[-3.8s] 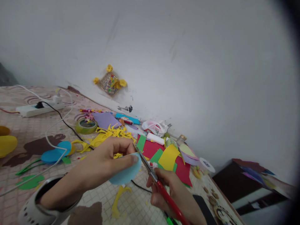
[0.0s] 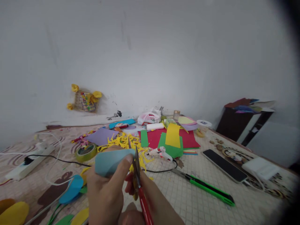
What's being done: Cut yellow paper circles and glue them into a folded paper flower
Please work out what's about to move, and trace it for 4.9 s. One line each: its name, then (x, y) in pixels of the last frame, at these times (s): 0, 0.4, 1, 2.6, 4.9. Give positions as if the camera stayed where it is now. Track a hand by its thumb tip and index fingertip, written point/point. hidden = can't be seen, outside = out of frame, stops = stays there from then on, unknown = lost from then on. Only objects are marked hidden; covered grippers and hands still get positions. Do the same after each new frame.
red and yellow handled scissors: hidden hidden (150, 177) (161, 195) (162, 201)
light blue paper template: (112, 162) (119, 162) (120, 161) (126, 156) (132, 193)
left hand: (133, 155)/(126, 170) (137, 158)/(134, 173) (133, 160)/(133, 173) (141, 162)/(130, 175) unknown

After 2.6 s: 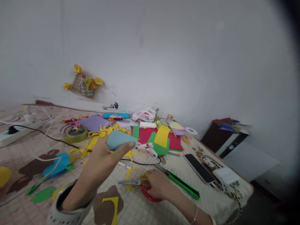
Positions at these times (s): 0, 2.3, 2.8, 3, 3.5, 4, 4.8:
light blue paper template: (121, 141) (117, 175) stops
stack of yellow paper circles: (58, 192) (58, 192) (58, 192) (58, 192) (65, 202) (70, 200) (65, 201)

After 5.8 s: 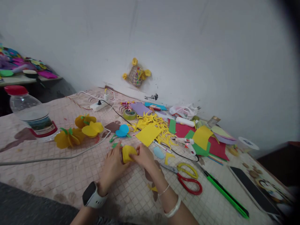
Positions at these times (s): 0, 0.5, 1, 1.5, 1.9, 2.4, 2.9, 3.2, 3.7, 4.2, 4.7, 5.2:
left hand: (128, 159)/(122, 142) (126, 156)/(120, 144) (121, 164)/(125, 156) (119, 165)/(123, 155) (120, 164)/(123, 153) (120, 164)/(123, 152) (120, 166)/(124, 158) (119, 165)/(124, 159) (118, 166)/(121, 157) (122, 152)/(122, 147) (125, 150)/(125, 146) (130, 154)/(128, 148)
right hand: (131, 155)/(136, 151) (132, 149)/(133, 148) (129, 155)/(131, 148) (124, 161)/(128, 154) (126, 160)/(128, 156) (135, 149)/(134, 151) (128, 155)/(130, 149) (126, 158)/(129, 149) (124, 155)/(127, 148) (128, 163)/(125, 154) (132, 162)/(130, 151) (133, 162)/(130, 155)

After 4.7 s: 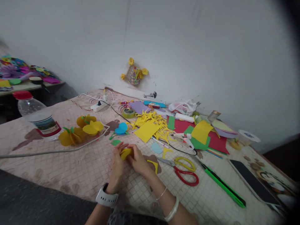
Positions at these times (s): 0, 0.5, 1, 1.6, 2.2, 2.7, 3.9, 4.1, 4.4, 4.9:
stack of yellow paper circles: (126, 153) (129, 153) (132, 149) (130, 151) (137, 152) (168, 163) (178, 172) (175, 173) (176, 175) (178, 176)
left hand: (122, 146)/(123, 143) (127, 149)/(125, 144) (132, 151)/(133, 148) (133, 150)/(131, 146) (136, 150)/(136, 147) (167, 162)/(170, 152) (173, 163)/(174, 159) (172, 165)/(174, 163) (172, 168)/(174, 165) (153, 174)/(152, 176)
right hand: (129, 157)/(127, 147) (131, 157)/(128, 151) (133, 152)/(132, 150) (131, 154)/(130, 149) (137, 155)/(137, 148) (173, 162)/(171, 162) (178, 176)/(176, 173) (174, 180)/(172, 171) (174, 180)/(171, 172) (181, 177)/(176, 177)

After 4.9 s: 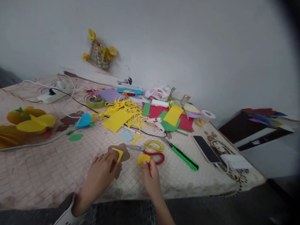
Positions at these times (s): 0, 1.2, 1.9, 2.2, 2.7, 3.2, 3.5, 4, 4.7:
stack of yellow paper circles: (143, 160) (140, 163) (142, 158) (134, 153) (130, 158) (126, 160) (129, 161) (133, 160) (130, 161)
left hand: (118, 163)/(117, 165) (138, 131)/(137, 127) (141, 117)/(139, 114) (131, 147)/(136, 151) (127, 151)/(132, 152) (132, 152)/(135, 149) (134, 152)/(133, 148) (128, 145)/(135, 148) (128, 146)/(131, 150)
right hand: (145, 160)/(142, 161) (143, 165)/(139, 162) (143, 159)/(140, 157) (133, 158)/(131, 153) (131, 161)/(129, 159) (133, 162)/(132, 160) (136, 163)/(137, 166) (139, 162)/(140, 162) (132, 172)/(133, 166)

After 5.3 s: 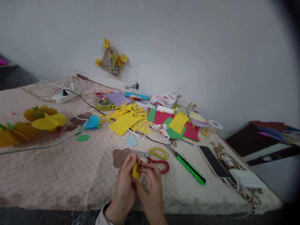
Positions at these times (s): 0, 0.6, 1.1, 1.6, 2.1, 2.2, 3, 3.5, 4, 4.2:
stack of yellow paper circles: (136, 170) (140, 166) (143, 169) (145, 170) (141, 168) (142, 170) (146, 169) hidden hidden hidden
left hand: (139, 158)/(138, 162) (133, 161)/(137, 156) (140, 162)/(142, 160) (143, 161)/(144, 161) (147, 163)/(143, 155) (147, 162)/(145, 155) (143, 162)/(143, 152) (149, 165)/(151, 165) (151, 168)/(151, 163) (151, 169)/(150, 163)
right hand: (136, 179)/(138, 173) (148, 171)/(143, 168) (143, 173)/(140, 167) (144, 173)/(140, 168) (143, 174)/(139, 168) (143, 174)/(139, 165) (143, 174)/(140, 169) (144, 177)/(143, 163) stops

